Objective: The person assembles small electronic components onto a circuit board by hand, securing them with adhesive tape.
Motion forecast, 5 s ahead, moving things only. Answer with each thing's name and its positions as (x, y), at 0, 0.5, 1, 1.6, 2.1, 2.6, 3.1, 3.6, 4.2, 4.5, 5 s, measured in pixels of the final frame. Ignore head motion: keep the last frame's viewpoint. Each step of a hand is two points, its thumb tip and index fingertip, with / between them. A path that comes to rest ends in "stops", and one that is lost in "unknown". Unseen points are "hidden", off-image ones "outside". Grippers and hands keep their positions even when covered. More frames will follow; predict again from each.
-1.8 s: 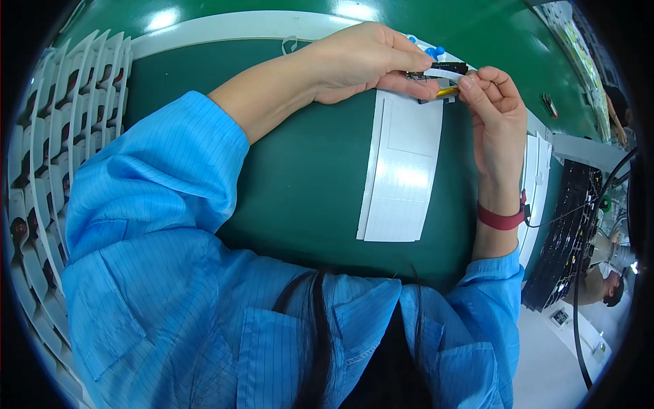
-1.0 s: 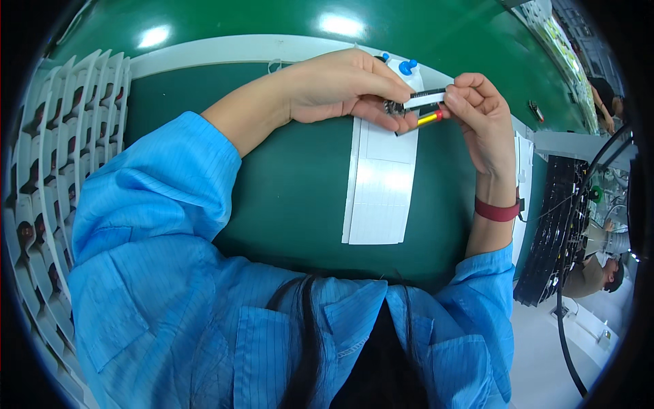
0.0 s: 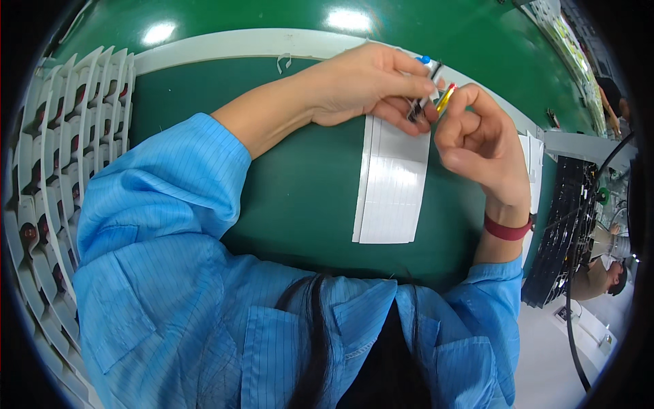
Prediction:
black circuit board with wired battery: (431, 97) (433, 96) (437, 98) (433, 70) (446, 52) (448, 54) (455, 79) (451, 94) (443, 89) (438, 92) (446, 98)
white adhesive tape strip: (430, 87) (437, 87) (442, 88) (446, 53) (463, 42) (477, 32) hidden hidden hidden hidden hidden
left hand: (439, 89)/(443, 101) (441, 97)/(445, 97) (441, 96)/(446, 99) (430, 59)/(448, 79) (425, 49)/(444, 61) (419, 48)/(447, 64) (423, 63)/(439, 71) (428, 103)/(437, 97) (431, 105)/(437, 99) (434, 119)/(436, 108) (435, 130)/(441, 121)
right hand: (450, 134)/(457, 111) (450, 88)/(466, 76) (453, 84)/(470, 77) (460, 66)/(453, 46) (493, 40)/(498, 30) (490, 46)/(491, 33) (475, 81)/(459, 51) (452, 81)/(463, 72) (450, 80)/(461, 74) (445, 77)/(459, 75) (455, 81)/(454, 69)

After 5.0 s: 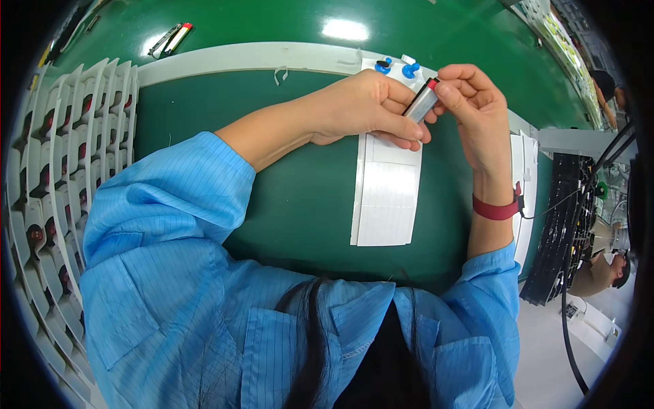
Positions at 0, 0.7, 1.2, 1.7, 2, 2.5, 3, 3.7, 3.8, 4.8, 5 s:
black circuit board with wired battery: (422, 101) (424, 86) (479, 50) (492, 66) stops
black circuit board with wired battery: (171, 40) (171, 40) (198, 31) (418, 41) (408, 52) (434, 83) (424, 91) (431, 94) (428, 92) (439, 116) (437, 122)
white adhesive tape strip: hidden hidden hidden hidden hidden (450, 76) (431, 87) (429, 85) (429, 85) (441, 112) (437, 116)
left hand: (423, 133)/(429, 124) (436, 123)/(429, 110) (186, 34)/(187, 25) (405, 27)/(413, 34) (403, 38)/(412, 41) (420, 59)/(427, 71) (417, 67)/(425, 81) (415, 68)/(421, 81) (417, 68)/(423, 81) (432, 99)/(437, 107) (436, 106)/(442, 111)
right hand: (441, 85)/(439, 73) (467, 60)/(464, 49) (487, 63)/(487, 58) (381, 143)/(378, 119) (382, 131)/(381, 108) (477, 86)/(482, 77) (457, 92)/(466, 86) (456, 90)/(463, 85) (455, 90)/(463, 85) (466, 102)/(468, 92) (460, 101)/(461, 89)

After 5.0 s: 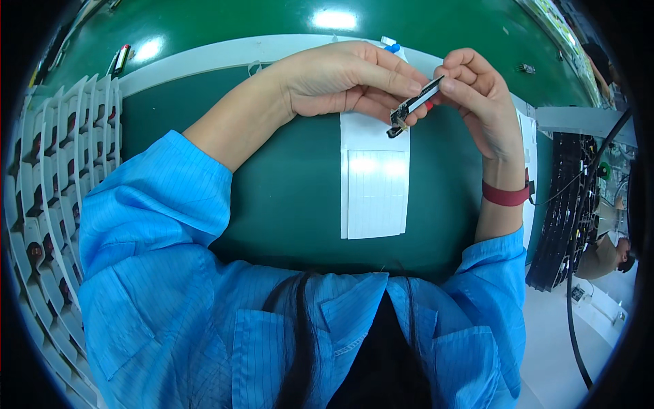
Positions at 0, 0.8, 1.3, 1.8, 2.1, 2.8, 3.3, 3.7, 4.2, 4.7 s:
black circuit board with wired battery: (416, 103) (399, 91) (417, 73) (407, 66) (413, 76) (407, 70) (415, 65) (396, 47) (419, 61) (431, 77)
white adhesive tape strip: (422, 98) (414, 82) (421, 67) (418, 58) (423, 66) (422, 61) (429, 62) hidden hidden hidden
left hand: (418, 86)/(427, 93) (408, 61)/(416, 86) (421, 66)/(428, 76) (420, 65)/(426, 74) (422, 71)/(426, 81) (423, 68)/(428, 79) (417, 56)/(429, 71) (408, 48)/(421, 60) (405, 52)/(422, 57) (419, 83)/(427, 77)
right hand: (446, 80)/(447, 68) (435, 80)/(443, 69) (443, 69)/(455, 49) (424, 69)/(438, 54) (435, 63)/(455, 47) (436, 55)/(453, 45) (464, 34)/(475, 28) (442, 71)/(461, 43) (453, 63)/(439, 38) (440, 73)/(447, 58)

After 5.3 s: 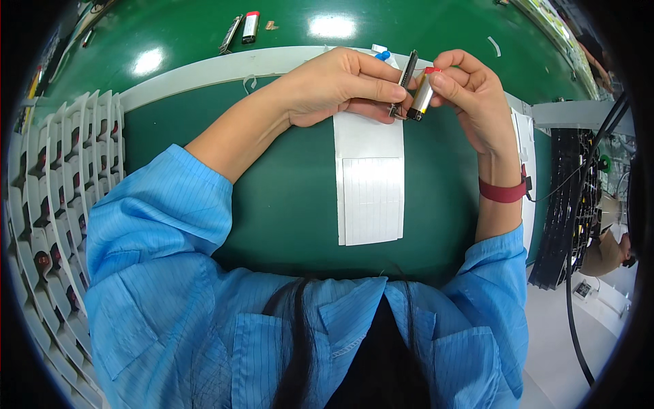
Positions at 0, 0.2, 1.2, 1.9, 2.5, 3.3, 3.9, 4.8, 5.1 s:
black circuit board with wired battery: (412, 88) (411, 89) (408, 88) (410, 97) (458, 35) (501, 73) stops
black circuit board with wired battery: (242, 30) (242, 30) (242, 30) (242, 30) (334, 31) (388, 101) (260, 124) stops
white sheet of adhesive strips: (370, 174) (370, 174) (370, 174) (370, 174) (370, 174) (370, 174) (354, 166) (372, 113) (368, 115)
blue push pin with black tip: hidden hidden hidden (353, 58) (353, 58) hidden hidden (394, 57) (382, 55)
blue push pin: (383, 55) (383, 55) (383, 55) (383, 55) (383, 55) (383, 55) (369, 45) hidden hidden
left hand: (406, 91)/(414, 90) (405, 96)/(413, 97) (407, 98)/(413, 92) (409, 122)/(423, 111) (344, 14)/(331, 6) (365, 90)/(375, 89) (366, 143)/(370, 108) (363, 65)/(360, 49) (353, 92)/(334, 54)
right hand: (434, 76)/(434, 68) (435, 74)/(433, 63) (419, 75)/(433, 65) (424, 72)/(418, 54) (476, 26)/(475, 20) (407, 160)/(404, 140) (372, 45)/(383, 38) (382, 65)/(395, 56) (373, 56)/(386, 51)

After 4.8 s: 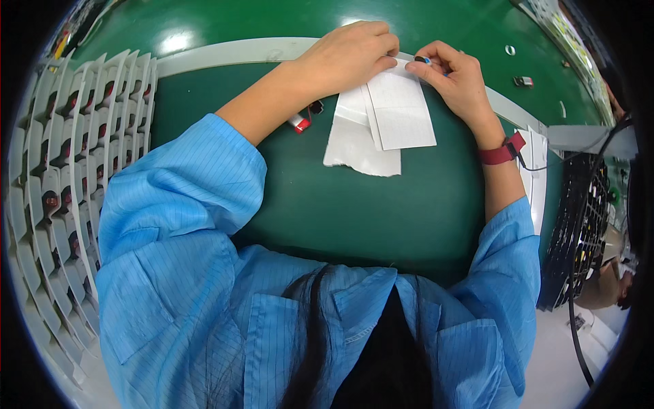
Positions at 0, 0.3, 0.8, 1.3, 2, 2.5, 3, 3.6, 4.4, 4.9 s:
black circuit board with wired battery: (306, 117) (306, 117) (306, 117) (306, 117) (416, 135) (418, 144) (416, 141) (427, 112) (426, 98) (429, 101)
white adhesive tape strip: hidden hidden hidden hidden hidden hidden hidden (487, 55) (427, 90) (425, 92)
white sheet of adhesive strips: (396, 110) (391, 111) (383, 110) (364, 124) stops
blue push pin with black tip: (422, 60) (412, 57) (378, 43) (371, 47) stops
blue push pin: hidden hidden hidden (410, 47) (399, 55) stops
left hand: (393, 65)/(392, 51) (381, 89)/(367, 52) (389, 90)/(366, 12) (323, 71)/(331, 43) (408, 118)/(411, 118) (406, 131)/(417, 133) (404, 132)/(415, 134) (411, 98)/(416, 104) (414, 79)/(419, 88) (412, 89)/(421, 89)
right hand: (411, 68)/(423, 62) (403, 59)/(415, 55) (366, 55)/(377, 39) (388, 54)/(400, 37) (458, 58)/(464, 42) (447, 49)/(446, 33) (416, 82)/(414, 62) (508, 74)/(522, 63) (451, 94)/(457, 86) (446, 94)/(458, 87)

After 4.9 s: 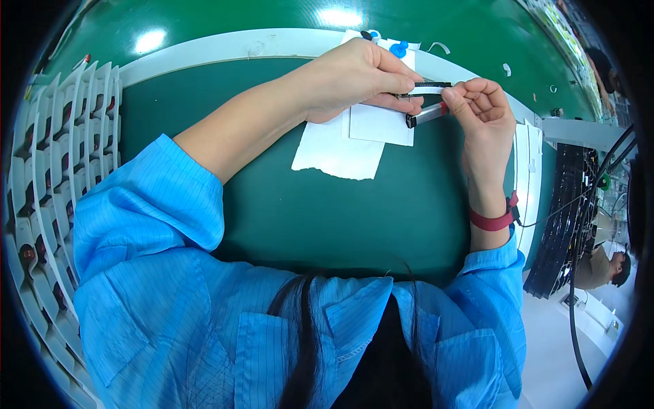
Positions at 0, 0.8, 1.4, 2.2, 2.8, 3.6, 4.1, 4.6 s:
black circuit board with wired battery: (428, 98) (419, 115) (431, 102) (429, 94) (434, 76) (439, 95) (438, 89) outside
white adhesive tape strip: (427, 90) (428, 105) (437, 91) (435, 82) hidden hidden hidden hidden
left hand: (414, 87)/(421, 86) (431, 87)/(434, 111) (442, 90)/(443, 100) (439, 86)/(443, 95) (426, 58)/(439, 71) (438, 97)/(443, 90) (439, 123)/(443, 101) (411, 25)/(401, 3)
right hand: (450, 92)/(462, 85) (447, 101)/(456, 93) (453, 85)/(470, 73) (451, 80)/(467, 70) (467, 88)/(461, 54) (454, 85)/(467, 69) (450, 81)/(461, 68) (470, 76)/(464, 59)

